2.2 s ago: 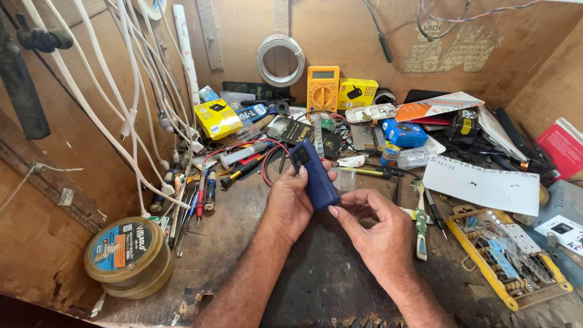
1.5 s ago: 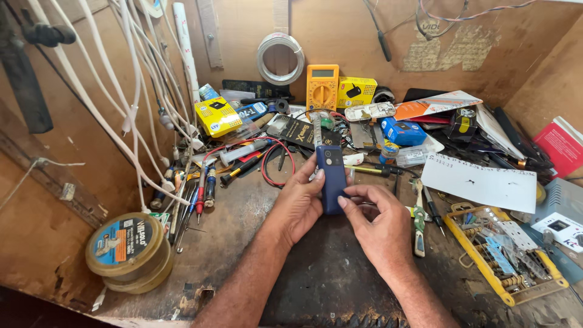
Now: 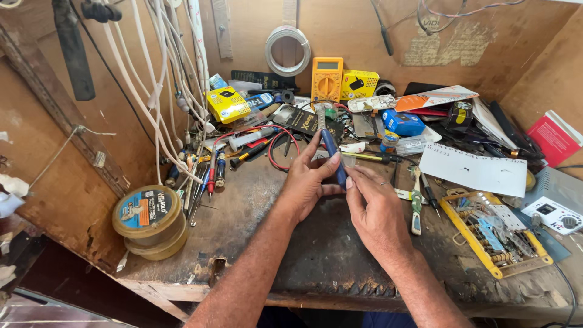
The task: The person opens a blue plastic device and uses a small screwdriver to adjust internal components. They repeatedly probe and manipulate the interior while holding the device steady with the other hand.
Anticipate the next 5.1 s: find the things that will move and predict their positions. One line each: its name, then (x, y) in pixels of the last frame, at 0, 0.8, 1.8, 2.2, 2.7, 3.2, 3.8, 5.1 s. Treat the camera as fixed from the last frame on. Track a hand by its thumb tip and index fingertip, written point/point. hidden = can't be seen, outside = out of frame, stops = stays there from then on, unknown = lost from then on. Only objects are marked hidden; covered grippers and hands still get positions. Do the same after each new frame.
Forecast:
blue mobile phone body: (334, 159) (337, 161) (340, 161) (336, 161) (339, 159) (337, 147) (342, 145) (342, 149)
blue phone back cover: (333, 159) (337, 161) (340, 161) (336, 161) (339, 159) (337, 147) (342, 145) (343, 149)
left hand: (337, 157)/(321, 131) (344, 164)/(324, 129) (343, 172)/(325, 132) (340, 167)/(322, 134) (341, 165)/(324, 135) (340, 150)/(326, 123) (342, 151)/(330, 125) (349, 157)/(329, 127)
right hand: (350, 182)/(349, 168) (350, 190)/(356, 150) (358, 187)/(361, 148) (355, 185)/(353, 157) (354, 182)/(349, 165) (351, 168)/(351, 137) (356, 168)/(355, 136) (355, 177)/(357, 144)

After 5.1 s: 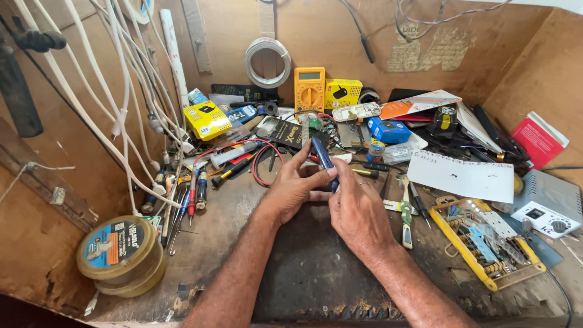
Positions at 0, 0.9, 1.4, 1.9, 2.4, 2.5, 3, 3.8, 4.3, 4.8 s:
blue mobile phone body: (325, 164) (313, 164) (313, 161) (314, 156) (310, 158) (309, 158) (309, 157) (296, 165) (313, 173) (309, 167)
blue phone back cover: (326, 164) (353, 160) (347, 175) (325, 198) (325, 198) (325, 198) (325, 198) (322, 193) (298, 182) (275, 171)
left hand: (332, 173)/(311, 141) (300, 153)/(313, 142) (318, 161)/(314, 140) (291, 139)/(316, 137) (290, 148)/(305, 135) (292, 147)/(307, 133) (291, 147)/(304, 133) (282, 144)/(299, 140) (297, 153)/(319, 148) (297, 151)/(307, 139)
right hand: (339, 194)/(339, 160) (381, 179)/(385, 163) (370, 182)/(370, 168) (347, 194)/(342, 178) (351, 191)/(347, 185) (351, 192)/(347, 186) (351, 192)/(346, 186) (337, 208)/(345, 189) (351, 177)/(356, 160) (367, 178)/(371, 176)

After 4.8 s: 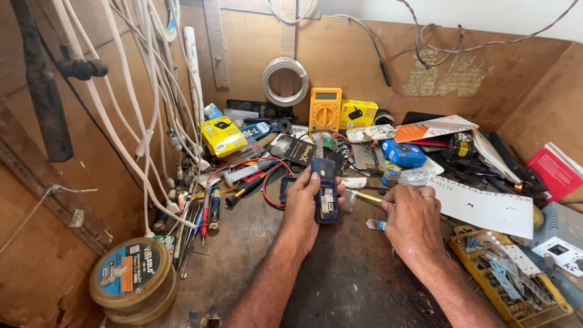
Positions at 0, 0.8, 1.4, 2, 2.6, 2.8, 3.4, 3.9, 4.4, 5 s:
blue mobile phone body: (325, 190) (338, 200) (340, 199) (336, 197) stops
small yellow screwdriver with black cap: (373, 200) (433, 210) (412, 208) (370, 206) (352, 211) (349, 210) (354, 203) (346, 207) stops
left hand: (315, 174)/(324, 162) (327, 180)/(346, 175) (324, 179)/(342, 168) (320, 181)/(334, 172) (322, 183)/(334, 172) stops
right hand: (385, 205)/(389, 202) (438, 209)/(438, 204) (402, 214)/(401, 207) (359, 210)/(386, 174) (341, 221)/(363, 189) (337, 220)/(353, 190) (353, 207)/(363, 179) (345, 212)/(351, 186) (349, 207)/(354, 183) (349, 209)/(354, 179)

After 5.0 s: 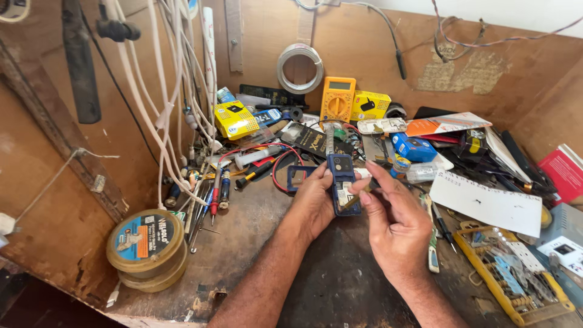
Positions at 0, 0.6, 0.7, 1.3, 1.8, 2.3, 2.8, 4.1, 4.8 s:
right hand: (360, 194)/(367, 165) (351, 199)/(364, 170) (352, 195)/(363, 170) (355, 197)/(363, 168) (357, 194)/(366, 171) (349, 197)/(360, 174) (346, 202)/(357, 172) (351, 200)/(365, 166) (347, 199)/(361, 170)

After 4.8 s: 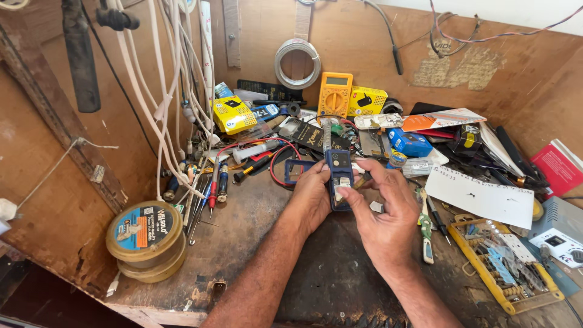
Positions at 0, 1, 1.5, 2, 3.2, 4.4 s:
blue mobile phone body: (341, 179) (341, 179) (341, 179) (340, 181) (340, 180) (334, 168)
small yellow screwdriver with black cap: (358, 183) (357, 186) (355, 185) (354, 185) (349, 185) (402, 186)
right hand: (345, 190)/(360, 161) (352, 192)/(361, 163) (352, 189)/(360, 162) (347, 188)/(355, 164) (345, 191)/(351, 163) (401, 185)/(423, 157)

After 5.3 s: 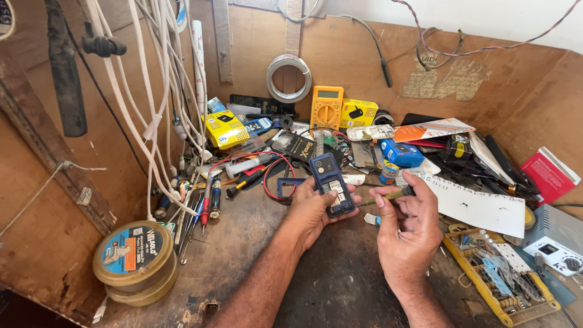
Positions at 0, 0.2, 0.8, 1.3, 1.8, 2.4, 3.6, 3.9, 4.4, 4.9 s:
small yellow screwdriver with black cap: (389, 197) (388, 196) (365, 193) (376, 192) (372, 192) (383, 195) (383, 193) (383, 193) (381, 194) (371, 195)
left hand: (336, 191)/(335, 174) (335, 192)/(334, 175) (336, 192)/(333, 176) (337, 193)/(335, 177) (337, 195)/(334, 178) (336, 194)/(335, 178) (327, 179)/(338, 178) (336, 200)/(336, 180) stops
right hand: (380, 198)/(406, 172) (378, 198)/(403, 173) (363, 195)/(376, 168) (370, 195)/(391, 167) (367, 197)/(384, 167) (377, 196)/(402, 165) (375, 195)/(401, 165) (376, 195)/(406, 164) (372, 196)/(401, 166) (363, 200)/(383, 170)

